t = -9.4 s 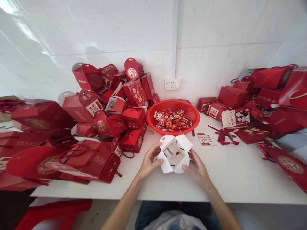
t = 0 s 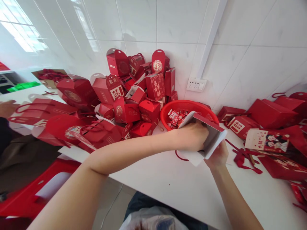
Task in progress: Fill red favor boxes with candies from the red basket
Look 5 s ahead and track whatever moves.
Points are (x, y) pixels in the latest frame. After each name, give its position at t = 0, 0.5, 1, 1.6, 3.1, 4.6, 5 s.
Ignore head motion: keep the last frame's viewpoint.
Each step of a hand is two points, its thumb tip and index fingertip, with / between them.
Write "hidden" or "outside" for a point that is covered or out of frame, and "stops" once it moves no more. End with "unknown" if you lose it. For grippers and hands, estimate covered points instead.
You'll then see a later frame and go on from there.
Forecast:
red favor box with cord handles: (202, 137) (198, 148) (189, 155) (187, 178) (180, 160) (178, 156) (178, 156)
right hand: (218, 133)/(208, 130) (214, 145)/(205, 143) (206, 155)/(198, 147) (196, 177)/(198, 158) (195, 167)/(194, 158) (191, 161)/(190, 151) (194, 160)/(192, 149)

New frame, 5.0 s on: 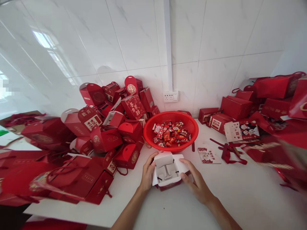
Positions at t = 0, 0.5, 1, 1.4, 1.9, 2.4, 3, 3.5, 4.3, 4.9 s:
bunch of red and white wrapped candies: hidden hidden hidden hidden (171, 122) (176, 124) (178, 123) stops
left hand: (156, 160)/(158, 153) (153, 139)/(156, 139) (167, 134)/(170, 127) (168, 137)/(171, 131) (172, 128)/(173, 121) (166, 146)/(169, 140) (172, 133)/(170, 132) (173, 132)/(176, 130) (171, 130)/(170, 134) (171, 121)/(173, 124)
right hand: (182, 172)/(179, 159) (190, 154)/(187, 147) (173, 120)/(175, 120) (175, 122)/(177, 124) (172, 125)/(174, 124) (176, 122)/(178, 123) (176, 121)/(179, 122) (179, 120)/(183, 122) stops

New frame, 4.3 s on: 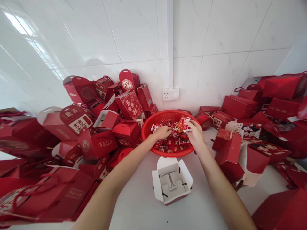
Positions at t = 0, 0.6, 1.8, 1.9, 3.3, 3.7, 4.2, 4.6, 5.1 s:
red favor box with cord handles: (172, 183) (172, 183) (172, 183) (172, 183) (173, 190) stops
bunch of red and white wrapped candies: (185, 124) (184, 125) (188, 129) (187, 132) (175, 167) (172, 189) (172, 189) hidden hidden
small red wrapped candy: hidden hidden (171, 137) (167, 149) (170, 195) stops
left hand: (172, 132)/(170, 136) (173, 122)/(174, 125) (171, 138)/(173, 135) (171, 149)/(174, 145) (154, 180)/(162, 175) (154, 180)/(162, 176) (152, 183)/(162, 176) (159, 176)/(164, 171) (155, 184)/(164, 171)
right hand: (184, 120)/(187, 121) (183, 121)/(186, 121) (192, 122)/(194, 117) (193, 126)/(194, 120) (173, 167)/(171, 167) (173, 170)/(166, 168) (186, 188)/(181, 174) (183, 206)/(180, 178) (180, 208)/(175, 193)

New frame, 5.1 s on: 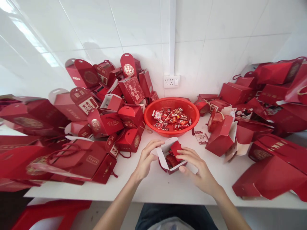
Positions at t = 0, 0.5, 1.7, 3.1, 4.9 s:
red favor box with cord handles: (172, 158) (174, 157) (171, 158) (82, 68) (63, 85)
left hand: (158, 153)/(166, 144) (167, 151)/(173, 149) (171, 154)/(179, 142) (42, 12)/outside (66, 70)/(66, 67)
right hand: (179, 167)/(175, 158) (180, 152)/(180, 143) (173, 146)/(169, 137) (190, 149)/(187, 148) unknown

